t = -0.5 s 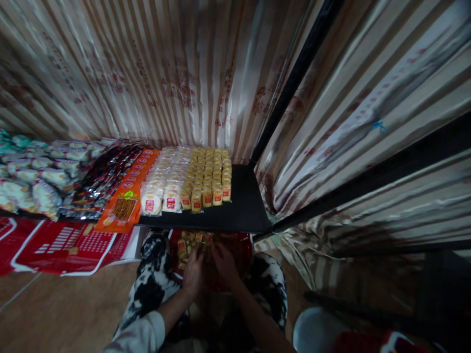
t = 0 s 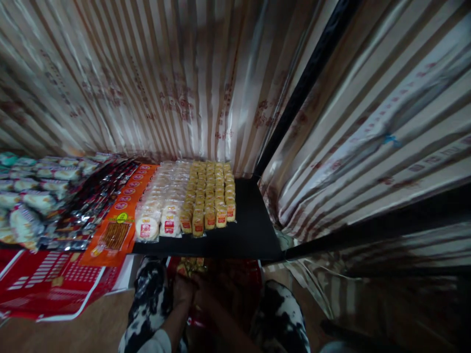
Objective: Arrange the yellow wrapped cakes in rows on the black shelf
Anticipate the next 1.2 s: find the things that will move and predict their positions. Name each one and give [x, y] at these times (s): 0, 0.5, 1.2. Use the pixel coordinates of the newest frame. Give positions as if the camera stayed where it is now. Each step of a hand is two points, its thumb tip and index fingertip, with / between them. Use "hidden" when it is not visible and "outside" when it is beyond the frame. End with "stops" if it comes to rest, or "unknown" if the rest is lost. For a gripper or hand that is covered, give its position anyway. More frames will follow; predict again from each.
yellow wrapped cake: hidden [188, 268] [220, 295]
right hand: [189, 287]/[183, 277] [195, 280]/[190, 279] [224, 300]/[218, 282]

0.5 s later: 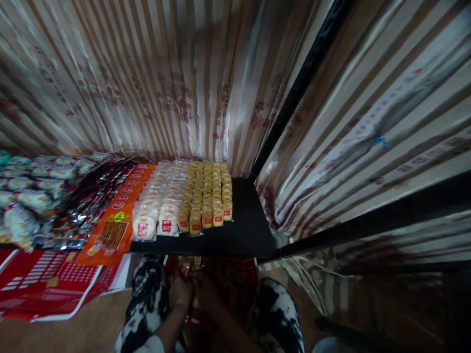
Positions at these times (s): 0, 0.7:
yellow wrapped cake: [185, 267] [217, 292]
left hand: [184, 277]/[181, 272] [207, 300]/[223, 290]
right hand: [192, 278]/[187, 277] [221, 297]/[215, 279]

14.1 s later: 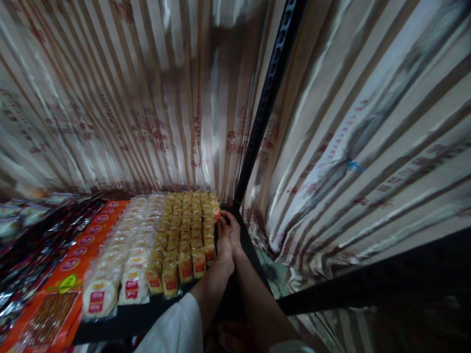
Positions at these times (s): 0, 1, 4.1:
left hand: [236, 225]/[233, 212] [232, 258]/[227, 246] outside
right hand: [221, 219]/[219, 213] [229, 242]/[226, 234] outside/[223, 325]

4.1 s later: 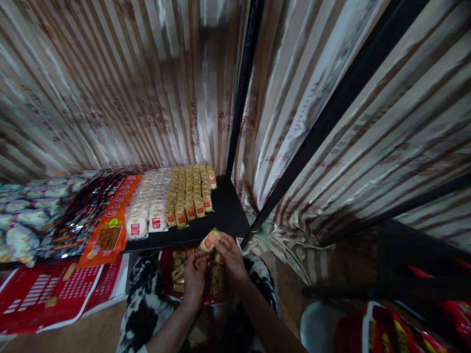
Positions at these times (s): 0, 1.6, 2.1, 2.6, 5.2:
yellow wrapped cake: [210, 240] [215, 184] stops
left hand: [207, 257]/[204, 255] [220, 193]/[217, 188] unknown
right hand: [216, 240]/[217, 234] [217, 189]/[217, 182] [217, 189]/[216, 185] [221, 193]/[222, 189] [197, 236]/[198, 233]

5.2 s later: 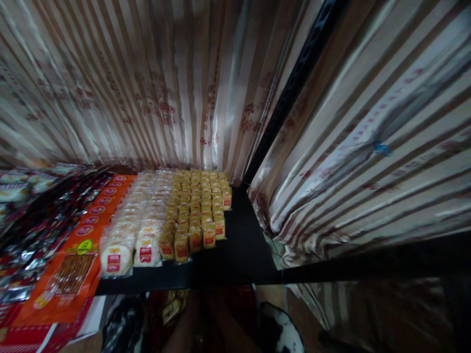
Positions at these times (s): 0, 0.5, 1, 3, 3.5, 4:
yellow wrapped cake: hidden hidden [217, 317] hidden [228, 205] [228, 206]
right hand: [199, 270]/[200, 263] [207, 288]/[202, 281] [227, 333]/[223, 309] unknown

